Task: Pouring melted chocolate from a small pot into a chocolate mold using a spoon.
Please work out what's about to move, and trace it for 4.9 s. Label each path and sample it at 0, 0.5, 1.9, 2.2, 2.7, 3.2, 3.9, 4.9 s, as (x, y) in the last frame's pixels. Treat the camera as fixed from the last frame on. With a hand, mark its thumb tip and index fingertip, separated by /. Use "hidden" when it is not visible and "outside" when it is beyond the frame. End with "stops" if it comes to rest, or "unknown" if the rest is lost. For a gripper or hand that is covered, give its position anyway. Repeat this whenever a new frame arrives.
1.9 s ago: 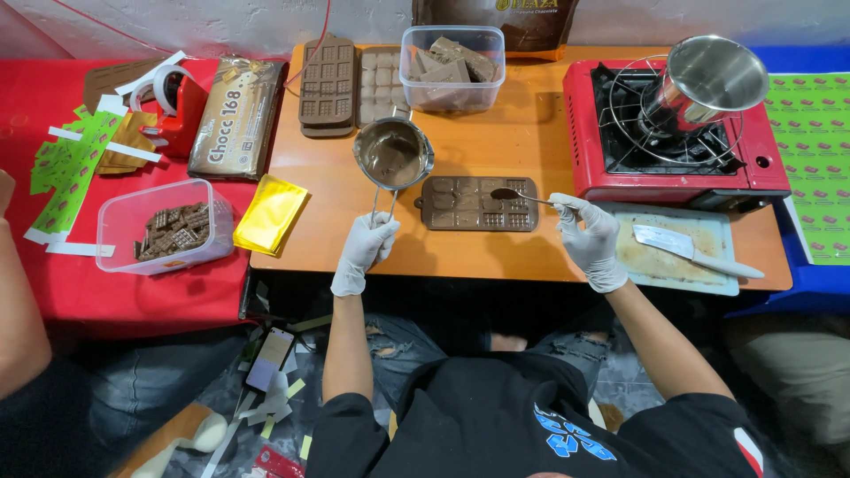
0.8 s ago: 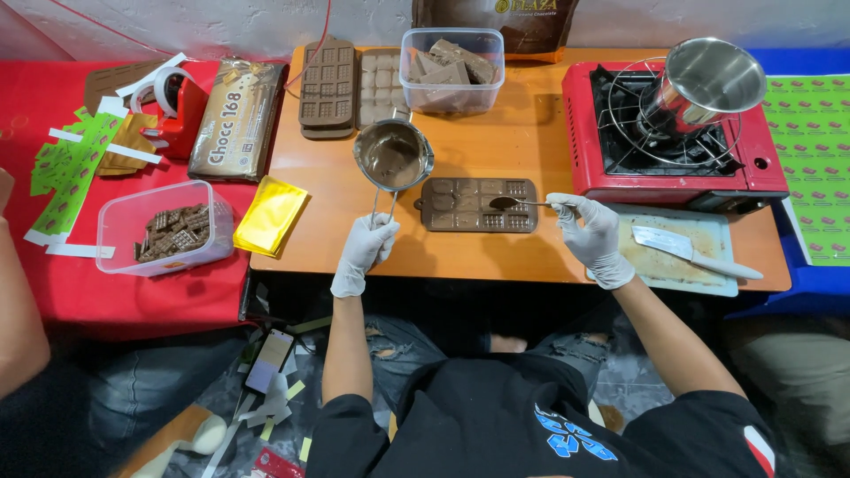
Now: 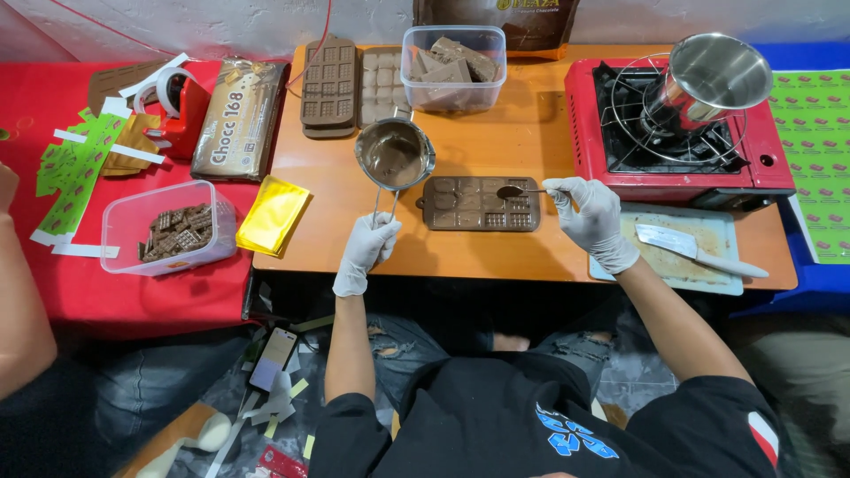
metal spoon: (530, 193) (525, 195) (438, 150) (419, 147) (416, 161) (416, 162) (415, 165) (543, 201)
right hand: (550, 187)/(547, 186) (544, 190)/(541, 190) (471, 130)/(472, 135) (434, 141)/(431, 138) (429, 156)/(426, 153) (445, 147)/(445, 150) (435, 148)/(436, 153) (571, 184)/(571, 182)

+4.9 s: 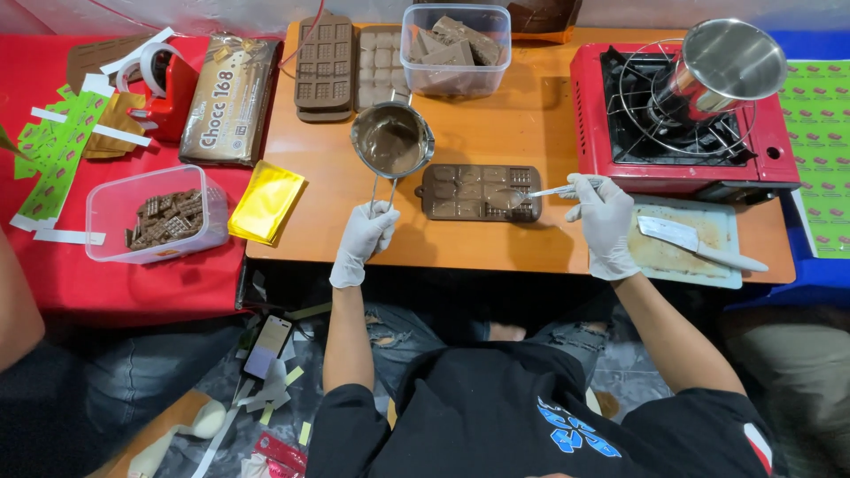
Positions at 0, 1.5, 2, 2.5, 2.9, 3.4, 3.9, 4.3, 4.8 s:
metal spoon: (545, 194) (527, 203) (521, 207) (527, 202) (521, 203) (529, 207) (523, 204) (529, 208) (520, 204)
right hand: (574, 176)/(573, 175) (553, 202)/(550, 200) (546, 206)/(543, 206) (552, 201)/(550, 201) (547, 203)/(545, 202) (554, 204)/(551, 204) (548, 200)/(542, 200) (550, 201)/(545, 202) (542, 198)/(538, 198)

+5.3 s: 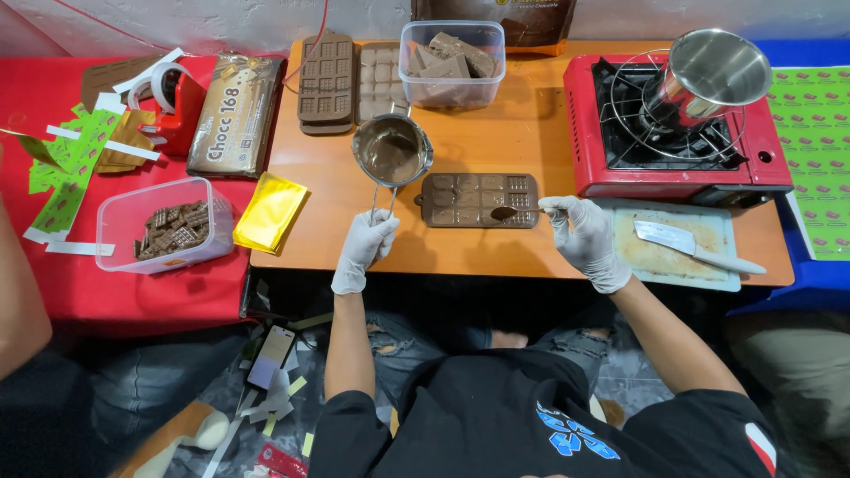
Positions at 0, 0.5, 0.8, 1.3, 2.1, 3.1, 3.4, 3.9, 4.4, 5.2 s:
metal spoon: (526, 211) (537, 199) (535, 199) (436, 141) (414, 146) (417, 151) (411, 154) (412, 153) (416, 167) (442, 145)
right hand: (545, 204)/(541, 206) (576, 186)/(568, 186) (575, 187)/(570, 187) (462, 126)/(462, 128) (431, 142)/(428, 135) (444, 140)/(442, 143) (435, 148)/(435, 146) (436, 144)/(438, 142) (435, 155)/(434, 157) (484, 138)/(476, 135)

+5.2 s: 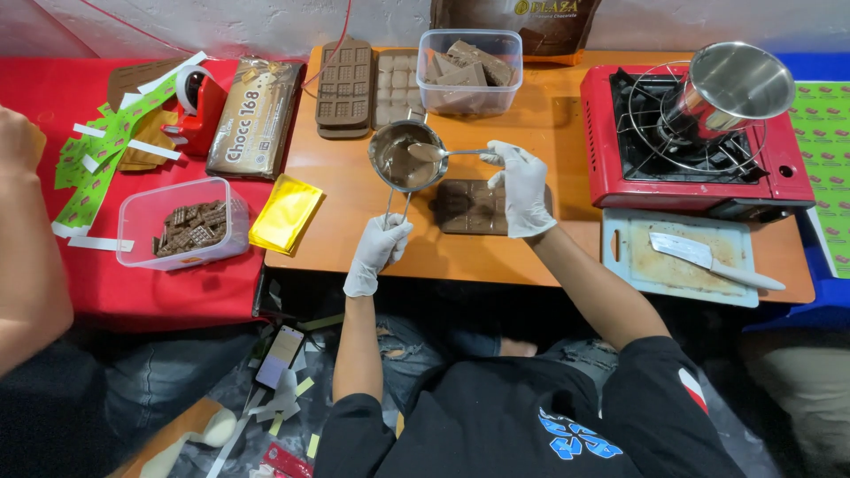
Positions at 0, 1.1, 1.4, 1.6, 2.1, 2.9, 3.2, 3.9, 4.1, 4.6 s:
metal spoon: (457, 153) (566, 186) (566, 189) (564, 187) (561, 191) (567, 182) (563, 187) stops
right hand: (499, 147)/(491, 143) (595, 184)/(596, 175) (590, 189)/(590, 181) (585, 188)/(585, 181) (580, 192)/(579, 187) (591, 184)/(588, 182) (586, 185)/(584, 182) (584, 188)/(584, 185) stops

